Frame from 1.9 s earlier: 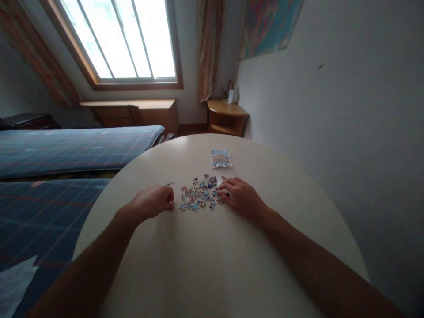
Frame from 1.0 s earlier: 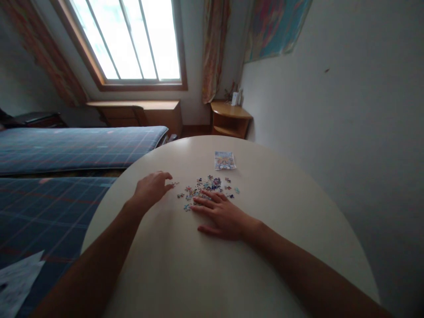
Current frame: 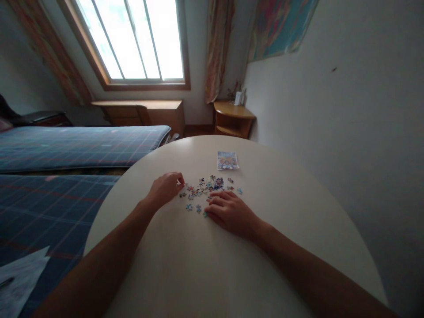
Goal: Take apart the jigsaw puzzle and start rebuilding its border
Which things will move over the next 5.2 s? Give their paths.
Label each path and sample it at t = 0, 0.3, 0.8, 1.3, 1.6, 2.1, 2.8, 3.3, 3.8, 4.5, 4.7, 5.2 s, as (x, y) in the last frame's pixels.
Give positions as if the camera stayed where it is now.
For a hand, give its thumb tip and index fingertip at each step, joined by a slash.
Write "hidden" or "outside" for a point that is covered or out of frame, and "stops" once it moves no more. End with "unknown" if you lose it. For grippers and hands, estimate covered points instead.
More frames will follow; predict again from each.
pile of loose jigsaw pieces: (207, 190) (208, 190) (211, 190) (212, 191) (212, 190) (210, 190) (210, 193) (208, 197) (208, 198) (209, 197) (211, 197) (215, 197)
left hand: (181, 185)/(182, 185) (190, 186)/(191, 184) (203, 190)/(205, 189) (205, 190)/(207, 190) (208, 195)/(208, 197) (200, 191)/(199, 192) (200, 190)/(202, 192) (179, 183)/(177, 179) (175, 188)/(177, 186) (189, 187)/(190, 185) (191, 187)/(191, 186) (205, 194)/(199, 179)
right hand: (208, 213)/(207, 213) (211, 203)/(210, 204) (210, 204)/(211, 204) (211, 202)/(212, 197) (213, 205)/(209, 196) (210, 216)/(203, 208) (215, 200)/(210, 194) (206, 180)/(209, 177) (207, 184)/(208, 179) (215, 179)/(215, 178) (230, 180)/(231, 181) (241, 194)/(237, 196)

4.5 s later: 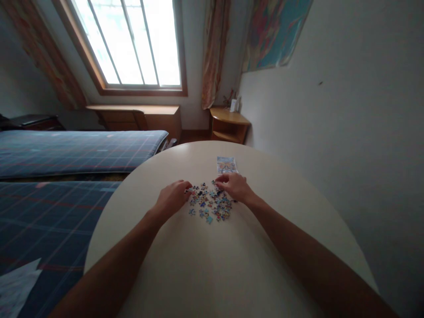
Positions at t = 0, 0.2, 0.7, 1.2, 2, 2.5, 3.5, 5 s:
pile of loose jigsaw pieces: (210, 201) (212, 201) (216, 201) (218, 201) (217, 201) (217, 196) (217, 195) (212, 191)
left hand: (190, 192)/(191, 190) (192, 192)/(192, 191) (207, 199)/(200, 184) (216, 210)/(215, 189) (218, 223)/(216, 188) (219, 214)/(214, 187) (211, 206)/(206, 183) (187, 204)/(192, 203)
right hand: (216, 184)/(216, 183) (231, 184)/(232, 186) (241, 198)/(237, 199) (232, 200)/(231, 185) (221, 219)/(216, 194) (225, 204)/(221, 188) (228, 210)/(223, 193) (242, 193)/(235, 189)

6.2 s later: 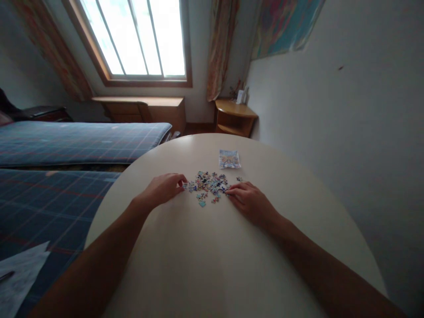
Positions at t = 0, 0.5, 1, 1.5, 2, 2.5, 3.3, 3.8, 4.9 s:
turquoise jigsaw edge piece: (202, 203) (202, 203) (202, 203) (202, 205) (207, 210) stops
left hand: (182, 187)/(185, 185) (185, 186)/(186, 181) (189, 187)/(190, 184) (202, 209)/(206, 205) (207, 212)/(214, 211) (207, 214)/(207, 217) (199, 197)/(198, 196) (204, 187)/(204, 173) (189, 174)/(192, 172)
right hand: (230, 197)/(225, 195) (231, 195)/(230, 195) (227, 221)/(226, 224) (229, 208)/(229, 210) (231, 198)/(226, 199) (231, 200)/(227, 199) (227, 210)/(216, 196) (227, 213)/(214, 198) (227, 213)/(215, 200)

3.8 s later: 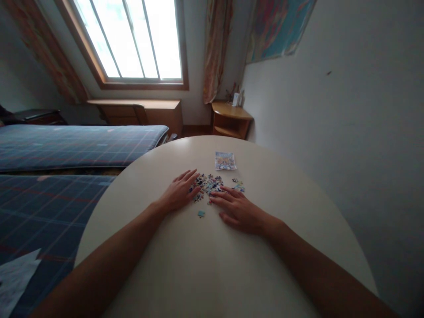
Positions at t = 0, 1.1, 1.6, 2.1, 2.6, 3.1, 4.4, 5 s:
small blue-green jigsaw piece: hidden hidden (212, 191) (227, 201) (243, 212) stops
left hand: (200, 189)/(200, 175) (184, 177)/(187, 174) (213, 190)/(211, 194) (216, 209)/(216, 206) (200, 216)/(199, 214) (202, 217)/(201, 217) (199, 196)/(201, 182) (184, 182)/(189, 175)
right hand: (222, 214)/(209, 200) (222, 214)/(210, 201) (221, 201)/(219, 189) (231, 203)/(226, 202) (244, 211)/(243, 213) (243, 209)/(245, 211) (232, 194)/(227, 184) (231, 195)/(224, 188)

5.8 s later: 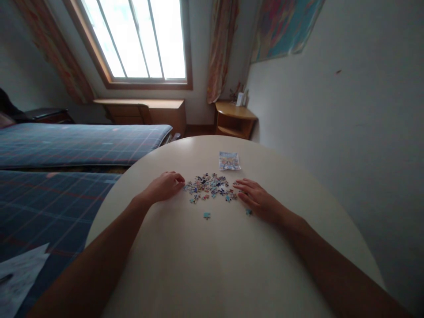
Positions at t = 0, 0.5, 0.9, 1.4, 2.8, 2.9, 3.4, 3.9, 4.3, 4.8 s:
small blue-green jigsaw piece: (193, 201) (193, 201) (193, 201) (193, 201) (194, 200) (193, 200) (213, 196) (227, 207) (258, 212) (251, 216)
left hand: (183, 183)/(183, 184) (180, 187)/(180, 187) (180, 188)/(181, 186) (190, 188)/(187, 181) (192, 202)/(191, 200) (192, 202)/(190, 201) (213, 197)/(212, 198) (226, 204)/(221, 203) (235, 236)/(252, 214) (233, 239)/(250, 215)
right hand: (238, 194)/(231, 187) (238, 195)/(230, 189) (237, 195)/(231, 189) (237, 196)/(230, 190) (236, 196)/(229, 191) (237, 196)/(229, 190) (235, 196)/(230, 192) (232, 210)/(228, 206) (261, 217)/(259, 213) (254, 225)/(254, 218)

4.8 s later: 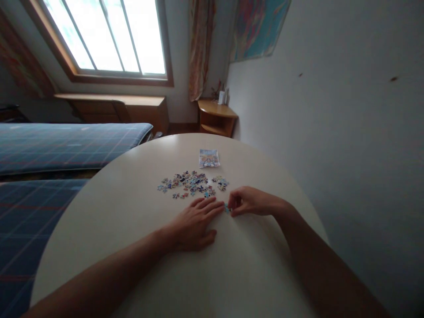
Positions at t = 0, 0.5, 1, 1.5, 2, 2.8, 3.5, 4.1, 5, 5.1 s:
left hand: (212, 233)/(227, 208) (215, 234)/(229, 212) (215, 235)/(227, 212) (216, 237)/(229, 213) (216, 236)/(229, 214) (215, 236)/(229, 215) (216, 236)/(228, 214) (216, 235)/(229, 213) (212, 227)/(224, 210) (210, 224)/(220, 209)
right hand: (231, 217)/(231, 211) (231, 216)/(230, 210) (231, 211)/(231, 211) (233, 209)/(232, 211) (231, 209)/(231, 210) (235, 210)/(232, 212) (230, 209)/(232, 212) stops

